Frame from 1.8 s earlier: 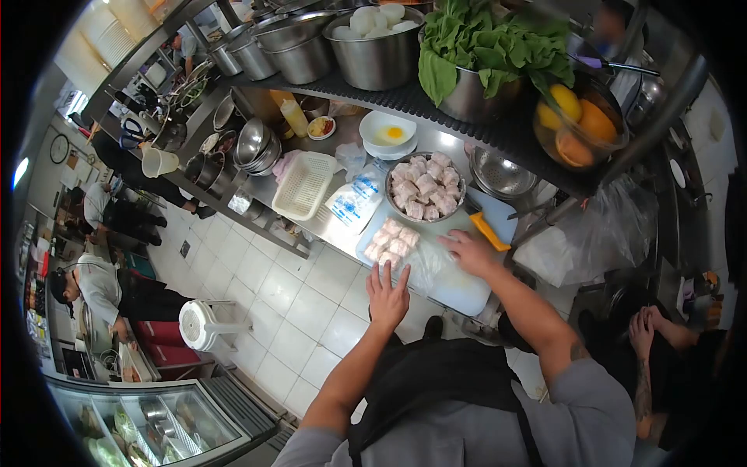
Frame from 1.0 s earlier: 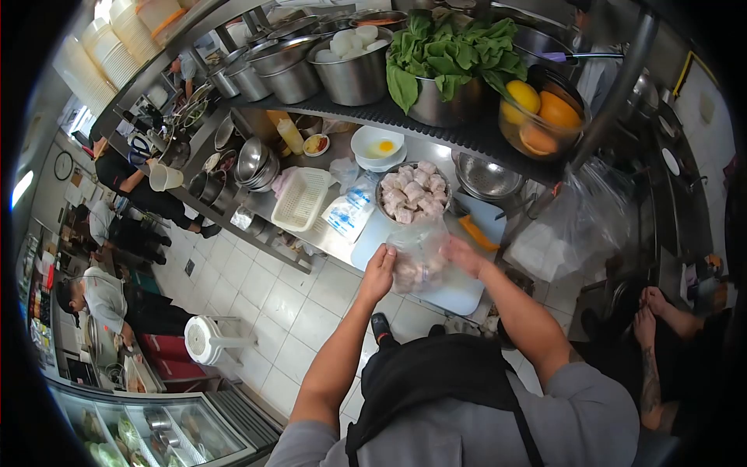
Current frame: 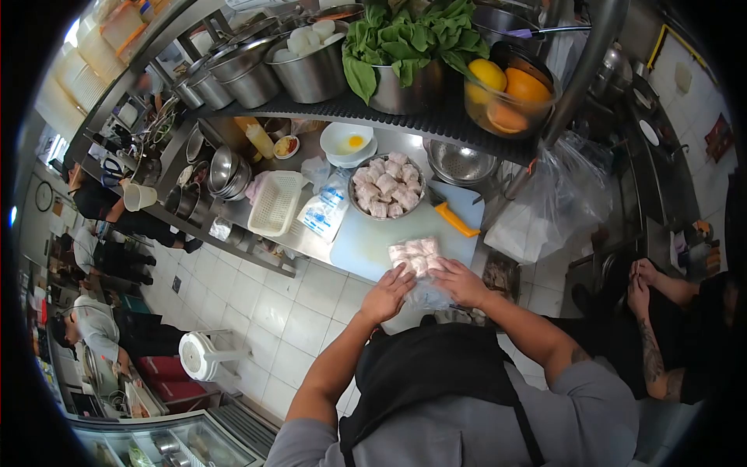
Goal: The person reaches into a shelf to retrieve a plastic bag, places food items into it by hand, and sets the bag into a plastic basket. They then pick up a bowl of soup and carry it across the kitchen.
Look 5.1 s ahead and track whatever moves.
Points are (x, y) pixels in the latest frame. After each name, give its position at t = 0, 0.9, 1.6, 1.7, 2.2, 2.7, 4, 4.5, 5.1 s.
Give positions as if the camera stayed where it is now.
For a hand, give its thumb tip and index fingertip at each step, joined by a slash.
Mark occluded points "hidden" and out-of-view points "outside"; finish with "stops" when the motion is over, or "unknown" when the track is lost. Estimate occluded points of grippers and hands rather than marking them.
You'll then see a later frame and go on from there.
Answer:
clear bag of meat pieces: (417, 262) (416, 259) (418, 257) (418, 256) (422, 258) (421, 241) (433, 256) (419, 251) (424, 250)
left hand: (402, 298)/(416, 281) (409, 290)/(406, 284) (395, 242)/(385, 241) (396, 242)/(383, 238) (412, 255)/(398, 250) (413, 269)/(418, 255) (423, 253)/(428, 249) (412, 251)/(411, 242) (407, 240)/(386, 233)
right hand: (447, 289)/(435, 284) (447, 279)/(440, 273) (432, 242)/(435, 237) (431, 241)/(432, 235) (431, 233)/(435, 231) (444, 242)/(446, 241) (453, 233)/(446, 231) (436, 228)/(428, 229) (424, 225)/(429, 226)

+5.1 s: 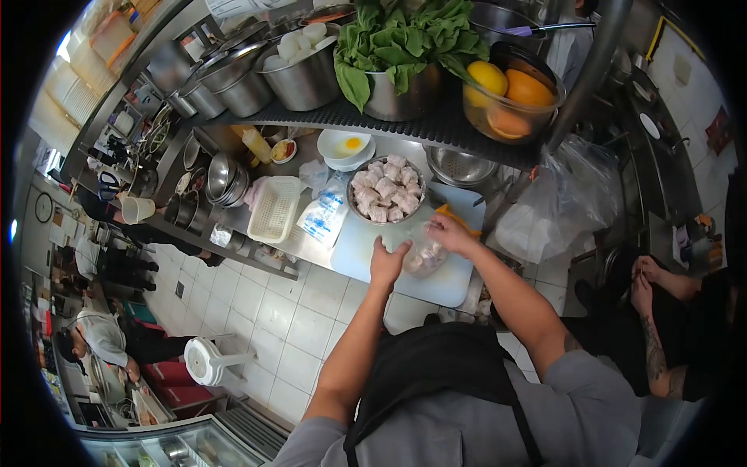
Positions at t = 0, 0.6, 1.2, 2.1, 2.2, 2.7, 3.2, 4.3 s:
clear bag of meat pieces: (425, 255) (428, 272) (424, 269) (437, 273) (438, 273) (430, 273) (434, 280) (270, 203)
left hand: (408, 245)/(386, 239) (410, 253)/(415, 260) (400, 239)/(392, 239) (436, 305)/(435, 270) (436, 307)/(437, 272) (425, 298)/(436, 277) (417, 297)/(424, 275) (266, 199)/(277, 191)
right hand: (425, 229)/(430, 229) (434, 233)/(437, 225) (434, 222)/(430, 216) (458, 298)/(456, 293) (459, 299)/(457, 293) (441, 280)/(450, 269) (439, 271)/(440, 277) (289, 222)/(299, 213)

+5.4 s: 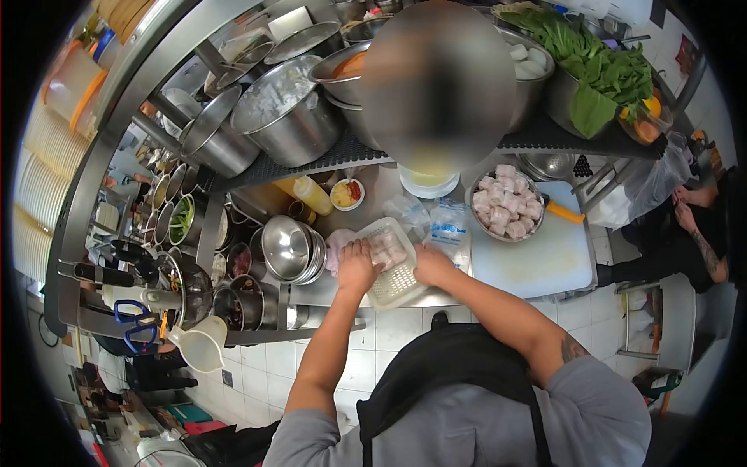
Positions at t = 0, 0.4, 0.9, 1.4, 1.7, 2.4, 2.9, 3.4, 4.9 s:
blue-printed pack of plastic bags: (449, 230) (449, 230) (449, 230) (449, 230) (444, 238) (434, 244) (438, 265) (452, 247) (448, 251)
left hand: (381, 268)/(366, 240) (381, 273)/(362, 248) (385, 287)/(370, 266) (387, 271)/(373, 242) (395, 270)/(385, 239) (408, 244)/(394, 223) (403, 278)/(404, 276) (401, 296)/(399, 292) (488, 311)/(485, 307)
right hand: (416, 264)/(412, 248) (395, 256)/(382, 237) (394, 256)/(385, 238) (422, 261)/(417, 248) (431, 244)/(428, 236) (425, 223)/(428, 229) (495, 239)/(485, 241) (519, 192)/(517, 185) (520, 303)/(527, 300)

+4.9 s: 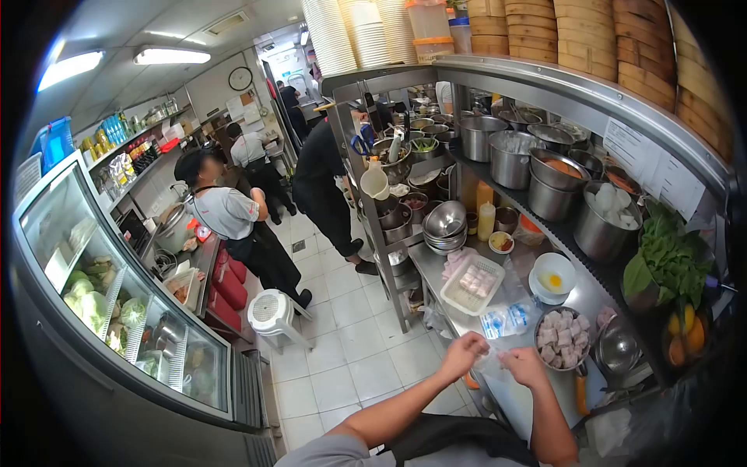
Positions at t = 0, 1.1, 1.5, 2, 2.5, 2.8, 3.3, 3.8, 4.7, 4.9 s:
small empty clear plastic bag: (491, 358) (504, 363) (494, 355) (486, 361) (498, 354) (501, 356) (522, 364) (483, 363) (469, 372) (468, 371)
left hand: (484, 344)/(485, 343) (493, 366)/(495, 359) (479, 352)/(477, 346) (471, 354)/(479, 346) (483, 360)/(492, 349) (486, 356)/(493, 344) (513, 370)/(517, 360) (468, 366)/(469, 356) (454, 377)/(454, 367) (454, 375)/(454, 366)
right hand: (501, 357)/(505, 365) (520, 360)/(519, 358) (505, 359)/(506, 353) (499, 368)/(497, 360) (515, 358)/(508, 346) (509, 367)/(504, 354) (537, 371)/(536, 360) (567, 325)/(563, 312) (531, 372)/(542, 351) (527, 375)/(532, 365)

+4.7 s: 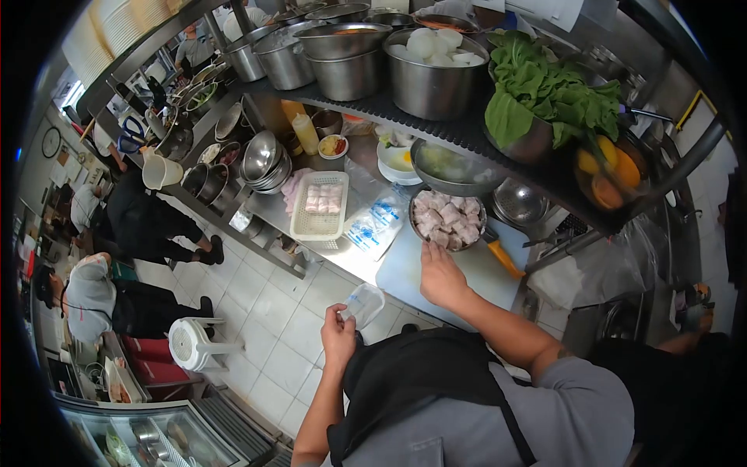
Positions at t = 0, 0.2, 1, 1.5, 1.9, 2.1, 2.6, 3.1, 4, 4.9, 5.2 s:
small empty clear plastic bag: (363, 305) (361, 303) (362, 301) (363, 300) (363, 299) (363, 300) (366, 298) (366, 299) (369, 300) (382, 303) (401, 297)
right hand: (430, 272)/(429, 243) (428, 277)/(426, 263) (426, 282)/(429, 269) stops

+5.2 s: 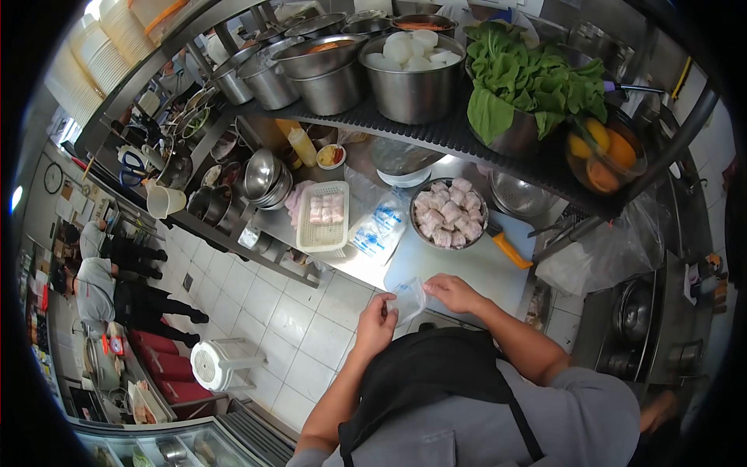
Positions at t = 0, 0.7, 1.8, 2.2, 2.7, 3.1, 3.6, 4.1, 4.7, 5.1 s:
small empty clear plastic bag: (407, 300) (423, 280) (484, 396) (453, 420) (466, 411) (459, 413) (444, 421) (455, 408) hidden hidden
white soup bowl: (403, 167) (403, 167) (403, 172) (398, 172) (393, 170) (395, 170) (396, 169) (386, 161) (262, 283) (200, 346)
left hand: (396, 311)/(392, 298) (405, 279)/(411, 269) (391, 184)/(387, 183) (388, 179)/(388, 178) (384, 176)/(382, 172) (384, 181)/(384, 174) (385, 177)/(388, 168) (373, 177)/(373, 163) (269, 317)/(267, 298) (223, 373)/(218, 362)
right hand: (424, 289)/(426, 288) (436, 282)/(448, 286) (488, 407)/(485, 416) (457, 432)/(456, 439) (470, 423)/(469, 431) (461, 426)/(460, 433) (449, 432)/(447, 439) (458, 419)/(456, 425) (468, 350)/(471, 353) (394, 317)/(399, 317)

